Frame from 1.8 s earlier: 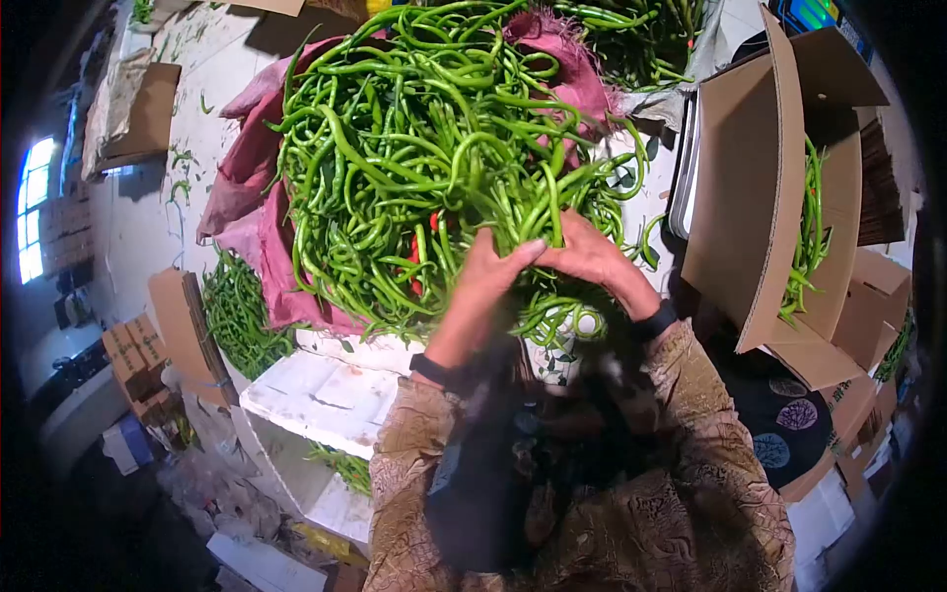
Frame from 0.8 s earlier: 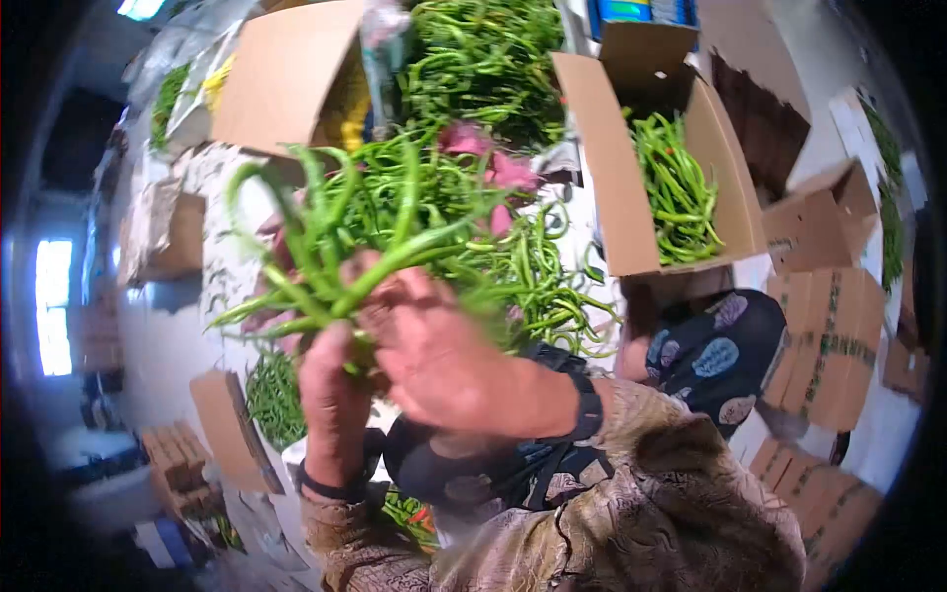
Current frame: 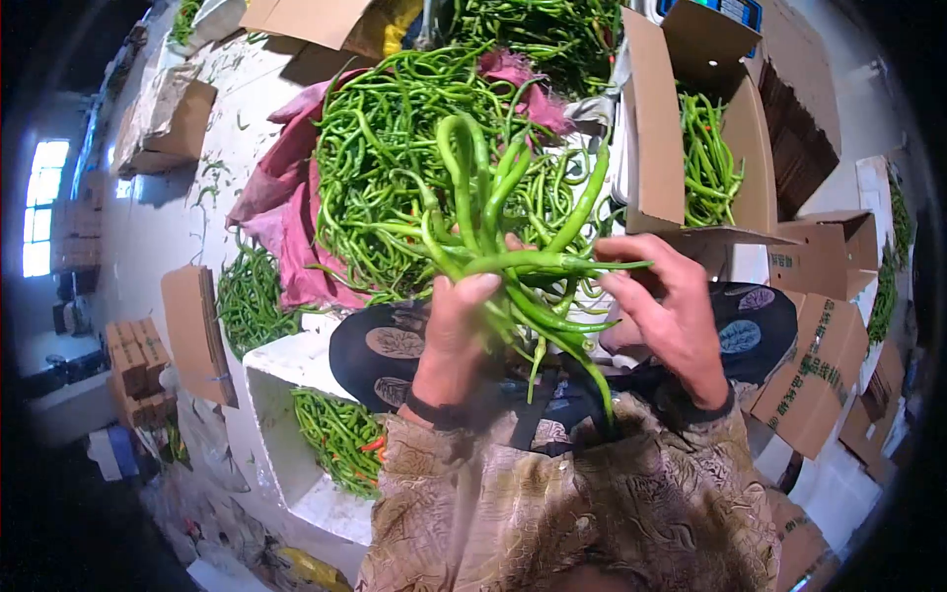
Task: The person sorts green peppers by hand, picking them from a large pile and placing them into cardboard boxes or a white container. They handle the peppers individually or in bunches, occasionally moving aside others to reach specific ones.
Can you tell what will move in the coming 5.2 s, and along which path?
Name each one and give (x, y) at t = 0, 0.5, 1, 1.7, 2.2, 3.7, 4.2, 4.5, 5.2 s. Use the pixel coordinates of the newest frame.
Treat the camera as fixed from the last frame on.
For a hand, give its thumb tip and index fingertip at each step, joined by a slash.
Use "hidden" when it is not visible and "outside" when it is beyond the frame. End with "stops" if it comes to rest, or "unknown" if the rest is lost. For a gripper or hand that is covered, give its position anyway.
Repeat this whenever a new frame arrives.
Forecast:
bunch of green peppers: (488, 259) (499, 261) (501, 264) (504, 275) (511, 301) (512, 288) (525, 280) (535, 277) (537, 264)
curved green pepper: (555, 266) (663, 195) (740, 143) hidden hidden hidden hidden hidden hidden
pair of long green peppers: hidden hidden hidden hidden (492, 207) (750, 160) (801, 154) (810, 143) (706, 118)
left hand: (489, 274)/(505, 231) (484, 270)/(513, 232) (470, 282)/(506, 238) (478, 280)/(516, 247) (470, 309)/(530, 247) (485, 287)/(515, 229) (500, 295)/(528, 233) (512, 290)/(533, 230) (518, 285)/(542, 222)
right hand: (609, 281)/(608, 251) (632, 213)/(624, 208) (753, 135)/(734, 117) (631, 274)/(626, 265) (583, 243)/(535, 216) (792, 148)/(773, 142) (843, 169)/(829, 146) (847, 161)/(841, 140) (741, 167)/(733, 152)

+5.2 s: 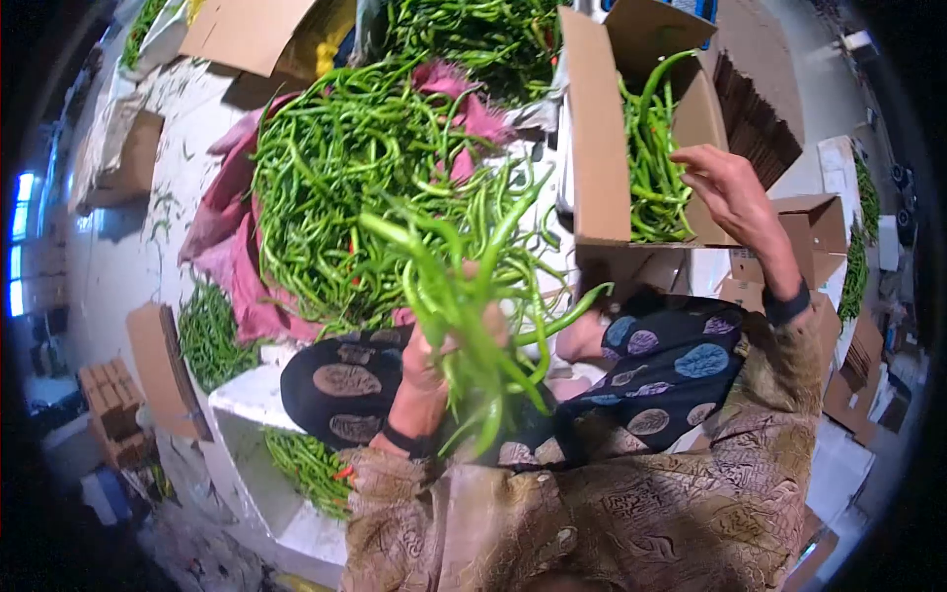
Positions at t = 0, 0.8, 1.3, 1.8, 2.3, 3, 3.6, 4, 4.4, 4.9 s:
bunch of green peppers: (462, 311) (455, 314) (480, 331) (499, 337) (501, 335) (472, 322) (466, 320) (454, 315) (444, 268) (432, 359)
pair of long green peppers: hidden (533, 322) (551, 276) (538, 229) (582, 187) (658, 161) hidden hidden hidden hidden
long green pepper: hidden hidden hidden hidden hidden hidden (557, 339) (604, 223) (309, 455) hidden
left hand: (441, 339)/(467, 261) (462, 325)/(472, 274) (484, 340)/(497, 290) (516, 352)/(520, 310) (518, 354)/(516, 306) (467, 326)/(480, 274) (474, 333)/(479, 289) (458, 329)/(469, 286) (446, 320)/(460, 280) (415, 356)/(441, 293)
right hand: (692, 177)/(682, 162) (517, 336)/(533, 354) (552, 251)/(525, 272) (509, 248)/(510, 238) (577, 157)/(550, 148) (702, 139)/(699, 123) (540, 335)/(560, 330) (607, 246)/(627, 243) (340, 496)/(336, 475) (551, 370)/(548, 359)

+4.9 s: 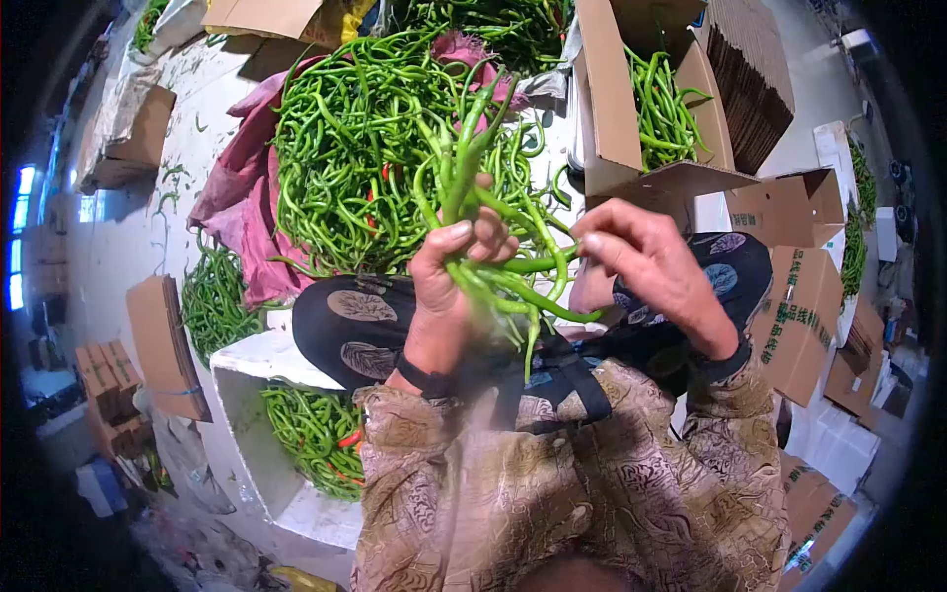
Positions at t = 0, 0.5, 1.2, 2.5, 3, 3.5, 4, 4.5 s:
bunch of green peppers: (473, 237) (487, 235) (470, 217) (461, 206) (471, 207) (490, 202) (491, 208) (490, 195)
few slender green peppers: hidden hidden (552, 244) (705, 162) (727, 88) (688, 94) (684, 90) (668, 81)
left hand: (459, 227)/(483, 175) (463, 236)/(495, 176) (457, 207)/(470, 161) (446, 196)/(461, 157) (455, 205)/(472, 162) (477, 200)/(492, 161) (483, 200)/(498, 164) (487, 197)/(497, 165)
right hand: (591, 240)/(585, 239) (566, 265)/(579, 245) (539, 284)/(541, 262) (724, 168)/(705, 157) (729, 77)/(721, 77) (694, 116)/(698, 128) (705, 126)/(709, 123) (685, 82)/(686, 66)

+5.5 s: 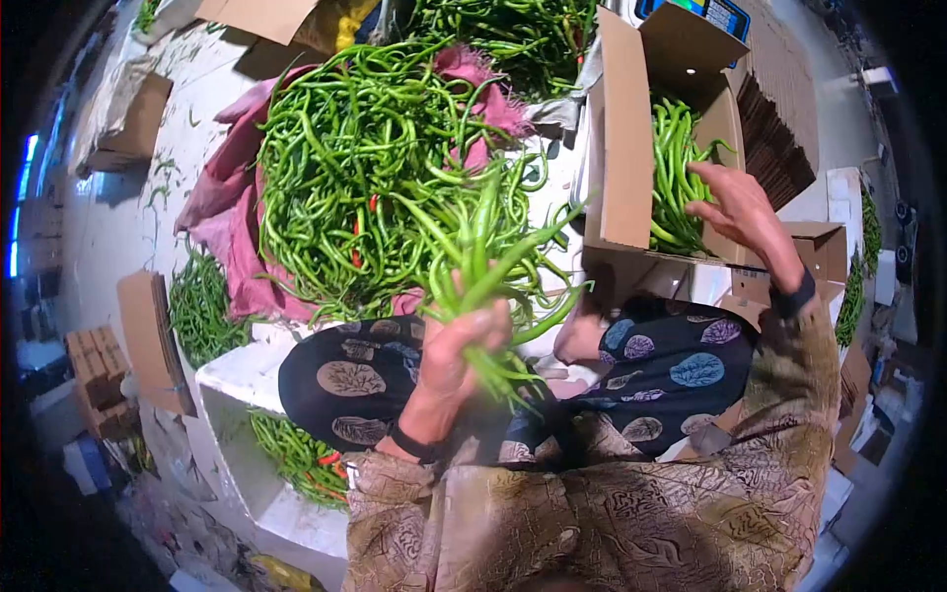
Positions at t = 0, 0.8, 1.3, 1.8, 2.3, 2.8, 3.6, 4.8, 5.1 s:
bunch of green peppers: (481, 296) (524, 290) (583, 258) (512, 294) (576, 266) (590, 251) (617, 261) (679, 172) (679, 172)
second bunch of green peppers: hidden hidden hidden hidden hidden hidden (513, 282) (496, 217) (493, 210)
left hand: (483, 311)/(489, 262) (494, 316)/(509, 274) (452, 301)/(471, 269) (477, 297)/(473, 258) (468, 318)/(478, 278) (522, 372)/(528, 346) (452, 306)/(470, 286) (468, 233)/(458, 211) (476, 229)/(463, 209)
right hand: (695, 209)/(692, 164) (521, 283)/(500, 290) (580, 248)/(541, 241) (479, 375)/(480, 293) (566, 312)/(532, 267) (599, 304)/(555, 251) (634, 285)/(597, 254) (518, 222)/(531, 214) (510, 217)/(526, 213)

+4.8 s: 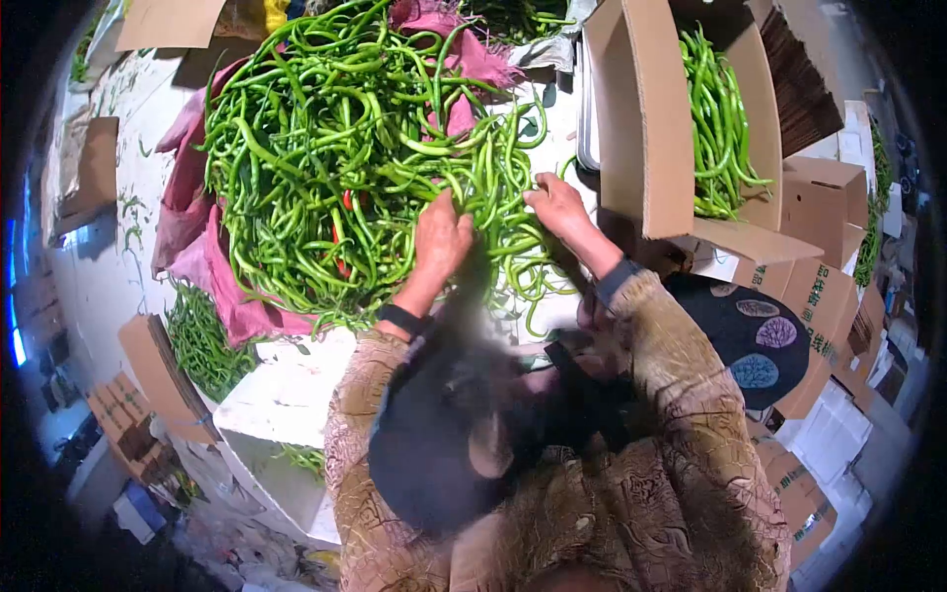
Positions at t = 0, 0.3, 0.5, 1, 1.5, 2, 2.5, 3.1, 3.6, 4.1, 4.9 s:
second bunch of green peppers: (496, 192) (490, 179) (489, 174) (466, 177) (337, 205) outside (512, 493) (512, 421) (518, 366) (501, 354) (482, 355)
small bunch of green peppers: hidden hidden hidden hidden hidden hidden hidden hidden (586, 341) (629, 344) (639, 335)
left hand: (465, 216)/(448, 191) (474, 208)/(455, 186) (488, 191)/(459, 177) (491, 186)/(475, 171) (330, 268)/(352, 164) outside/(281, 507) (457, 537)/(545, 400) (532, 437)/(533, 343) (531, 368)/(533, 327) (512, 357)/(527, 323) (488, 357)/(498, 322)
right hand: (523, 195)/(536, 180) (511, 183)/(528, 174) (503, 191)/(510, 185) (489, 239)/(490, 190) (450, 383)/(405, 338) (614, 433)/(623, 315) (635, 424)/(593, 388) (612, 444)/(610, 404) (575, 361)/(551, 349) (643, 306)/(612, 322) (657, 312)/(617, 314)

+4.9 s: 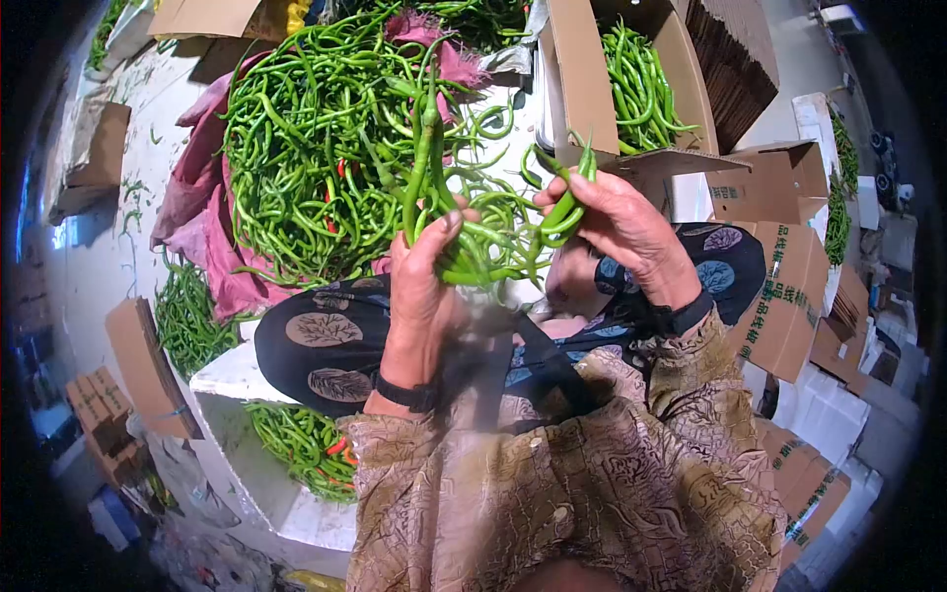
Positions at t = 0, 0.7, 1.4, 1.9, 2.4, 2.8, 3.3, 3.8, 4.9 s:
second bunch of green peppers: (441, 215) (448, 214) (463, 227) (467, 231) (502, 236) (456, 232) (451, 228) (466, 225) (447, 248)
small bunch of green peppers: (570, 200) (590, 199) (602, 194) (635, 190) (559, 200) (580, 190) (625, 172) (713, 28) (644, 89)
left hand: (446, 217)/(455, 200) (452, 218)/(462, 202) (469, 244)/(479, 218) (474, 253)/(481, 221) (509, 263)/(525, 241) (478, 232)/(485, 217) (467, 235)/(470, 215) (474, 225)/(476, 212) (418, 250)/(455, 243)
right hand: (578, 173)/(549, 186) (609, 166)/(574, 166) (626, 167)/(575, 157) (657, 159)/(604, 144) (521, 228)/(508, 203) (569, 168)/(549, 156) (616, 156)/(599, 135) (705, 27)/(698, 18) (556, 251)/(523, 207)

